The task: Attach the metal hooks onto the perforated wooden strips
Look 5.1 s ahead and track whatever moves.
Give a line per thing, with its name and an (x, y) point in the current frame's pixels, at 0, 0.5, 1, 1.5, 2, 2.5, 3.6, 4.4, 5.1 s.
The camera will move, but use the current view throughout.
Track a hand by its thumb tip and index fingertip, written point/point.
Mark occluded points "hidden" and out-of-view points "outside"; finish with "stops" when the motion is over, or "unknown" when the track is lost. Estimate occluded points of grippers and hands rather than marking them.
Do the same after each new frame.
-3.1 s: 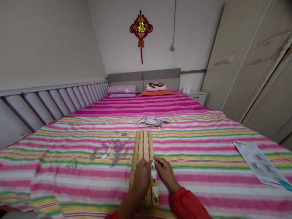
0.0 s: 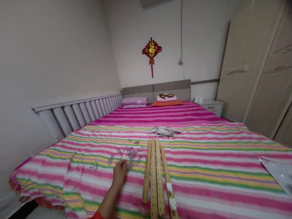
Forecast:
metal hook with white pad: (125, 158) (126, 156) (128, 158) (166, 172) (170, 173) (170, 170) (168, 174) stops
left hand: (126, 162)/(127, 161) (126, 160)/(126, 161) (127, 159)/(125, 164) (161, 176)/(163, 175) (167, 178)/(169, 177) (158, 170)/(162, 169) (164, 178)/(169, 173) (166, 179)/(169, 176) (116, 162)/(116, 162)

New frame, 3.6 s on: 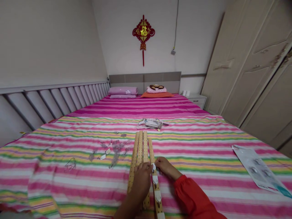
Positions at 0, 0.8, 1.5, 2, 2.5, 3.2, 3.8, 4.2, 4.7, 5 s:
metal hook with white pad: (103, 157) (103, 157) (102, 158) (104, 159) (143, 166) (152, 159) stops
left hand: (149, 172)/(155, 166) (152, 172)/(155, 169) (98, 159)/(98, 158) (101, 159)/(102, 158) (139, 163)/(139, 162) (151, 161)/(149, 163) (145, 160)/(150, 158) (147, 161)/(152, 156) stops
right hand: (155, 165)/(157, 167) (153, 163)/(160, 166) (156, 161)/(160, 169) (157, 160)/(161, 168) (148, 167)/(149, 168) (154, 159)/(154, 163) (155, 155)/(157, 157) (153, 154)/(155, 157) stops

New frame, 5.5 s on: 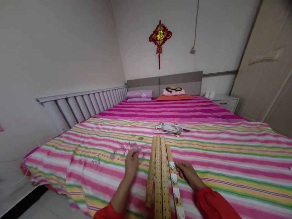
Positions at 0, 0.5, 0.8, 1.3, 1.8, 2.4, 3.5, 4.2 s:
perforated wooden strip: (174, 179) (174, 179) (174, 179) (175, 182) (175, 185) stops
metal hook with white pad: (126, 153) (126, 153) (123, 153) (150, 161) (164, 169) (175, 177) (174, 172) (172, 155)
left hand: (137, 154)/(139, 152) (126, 155)/(125, 155) (125, 152)/(125, 152) (144, 165)/(147, 164) (162, 166)/(159, 165) (173, 177)/(171, 174) (178, 174)/(174, 176) (175, 154)/(172, 156)
right hand: (175, 161)/(179, 168) (175, 161)/(179, 168) (175, 161)/(179, 168) (176, 160)/(179, 165) (172, 168)/(168, 166) (179, 173)/(175, 167) (179, 177)/(181, 179) (173, 154)/(176, 158)

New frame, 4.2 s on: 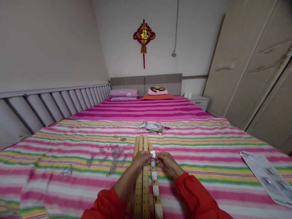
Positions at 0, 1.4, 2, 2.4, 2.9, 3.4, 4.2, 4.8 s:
left hand: (155, 153)/(153, 155) (149, 160)/(152, 155) (147, 160)/(152, 155) (134, 175)/(139, 171) (108, 185)/(108, 179) (107, 176)/(109, 176) (106, 177)/(107, 179) (108, 178)/(108, 181)

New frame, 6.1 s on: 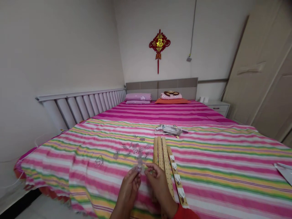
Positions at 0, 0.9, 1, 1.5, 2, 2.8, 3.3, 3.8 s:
metal hook with clear pad: (139, 168) (178, 177) (181, 179) (184, 179) (190, 182) (200, 178) (195, 169) (188, 159)
left hand: (139, 170)/(136, 168) (174, 178)/(172, 177) (176, 178)/(175, 176) (180, 176)/(181, 175) (182, 181)/(180, 182) (180, 170)/(177, 164) (170, 168)/(171, 153) (174, 168)/(169, 151)
right hand: (146, 171)/(146, 166) (185, 179)/(187, 183) (186, 179)/(188, 184) (190, 180)/(191, 184) (197, 176)/(193, 174) (206, 177)/(203, 183) (199, 167)/(198, 172) (191, 157)/(192, 163)

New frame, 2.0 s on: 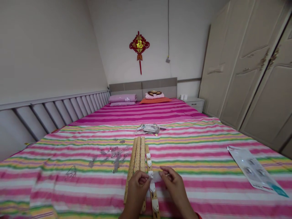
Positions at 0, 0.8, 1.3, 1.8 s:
perforated wooden strip: (151, 179) (152, 177) (151, 173) (151, 172)
metal hook with clear pad: (156, 177) (164, 172) (163, 164) (160, 156)
left hand: (149, 178)/(148, 180) (150, 167)/(149, 162) (145, 167)/(146, 152) (148, 167)/(146, 150)
right hand: (160, 171)/(160, 169) (168, 170)/(168, 176) (166, 161)/(166, 166) (162, 154)/(163, 158)

